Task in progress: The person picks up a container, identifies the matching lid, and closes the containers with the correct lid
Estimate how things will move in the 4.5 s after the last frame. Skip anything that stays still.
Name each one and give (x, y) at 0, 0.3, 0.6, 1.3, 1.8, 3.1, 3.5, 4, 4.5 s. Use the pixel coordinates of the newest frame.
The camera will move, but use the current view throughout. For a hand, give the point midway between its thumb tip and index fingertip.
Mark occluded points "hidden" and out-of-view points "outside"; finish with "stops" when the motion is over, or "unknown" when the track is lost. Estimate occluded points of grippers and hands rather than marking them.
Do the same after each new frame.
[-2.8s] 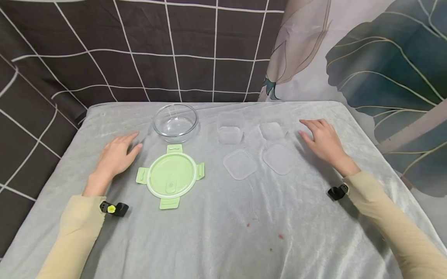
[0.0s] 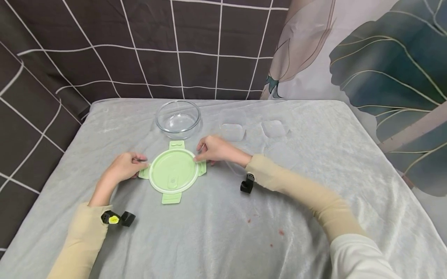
round green lid with four tabs: (173, 171) (173, 171) (174, 171) (174, 171) (176, 169) (179, 134) (180, 119) (178, 101) (175, 89)
left hand: (149, 162) (150, 164) (151, 166) (151, 168) (152, 168) (151, 136) (149, 120) (147, 105) (146, 95)
right hand: (199, 157) (197, 162) (201, 165) (201, 164) (203, 161) (211, 124) (213, 110) (212, 94) (209, 81)

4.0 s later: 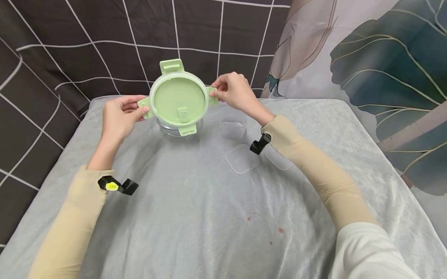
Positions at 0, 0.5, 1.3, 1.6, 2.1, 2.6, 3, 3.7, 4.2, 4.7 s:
round green lid with four tabs: (179, 98) (176, 86) (176, 86) (177, 91) (177, 99) (177, 106) (177, 110) stops
left hand: (148, 102) (147, 92) (149, 93) (151, 99) (152, 107) (153, 113) (155, 118) (151, 116) (156, 111) (156, 109)
right hand: (213, 91) (210, 78) (208, 79) (208, 84) (206, 94) (204, 102) (200, 104) stops

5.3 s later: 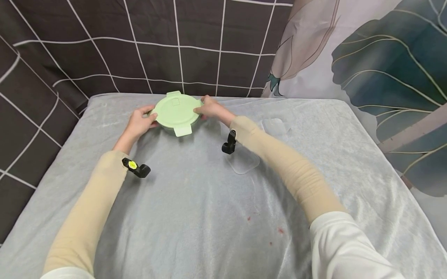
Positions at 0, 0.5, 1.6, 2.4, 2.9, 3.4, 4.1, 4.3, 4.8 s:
round green lid with four tabs: (177, 110) (177, 111) (179, 120) stops
round clear glass bowl: (177, 120) (178, 122) (180, 130) hidden hidden hidden hidden hidden hidden
left hand: (156, 108) (157, 110) (160, 119) (180, 121) (182, 123) unknown
right hand: (201, 104) (199, 108) (204, 119) (200, 109) (183, 98) (177, 102) (177, 106) stops

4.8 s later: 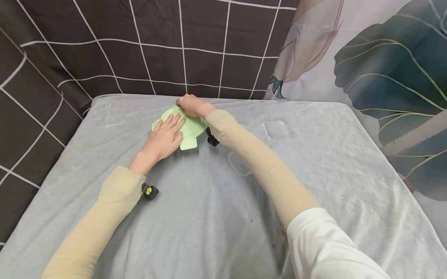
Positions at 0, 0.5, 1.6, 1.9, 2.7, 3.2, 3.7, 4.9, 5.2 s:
right hand: (180, 107) (180, 106) (197, 104) (205, 115) (205, 117) (204, 116) (204, 115) (205, 115) (210, 115)

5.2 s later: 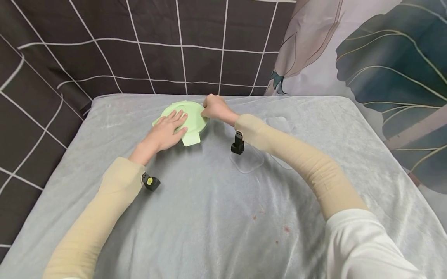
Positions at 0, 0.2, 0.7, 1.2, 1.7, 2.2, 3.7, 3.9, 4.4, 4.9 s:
right hand: (210, 112) (209, 115) (196, 127) (191, 137) (190, 140) (190, 140) (192, 135) stops

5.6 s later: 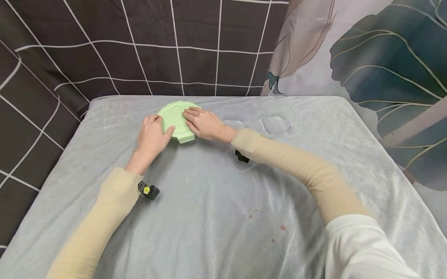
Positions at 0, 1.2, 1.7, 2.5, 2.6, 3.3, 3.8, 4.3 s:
left hand: (168, 121) (158, 126) (159, 123) (160, 123) (160, 123) (159, 120) (158, 117) (170, 115)

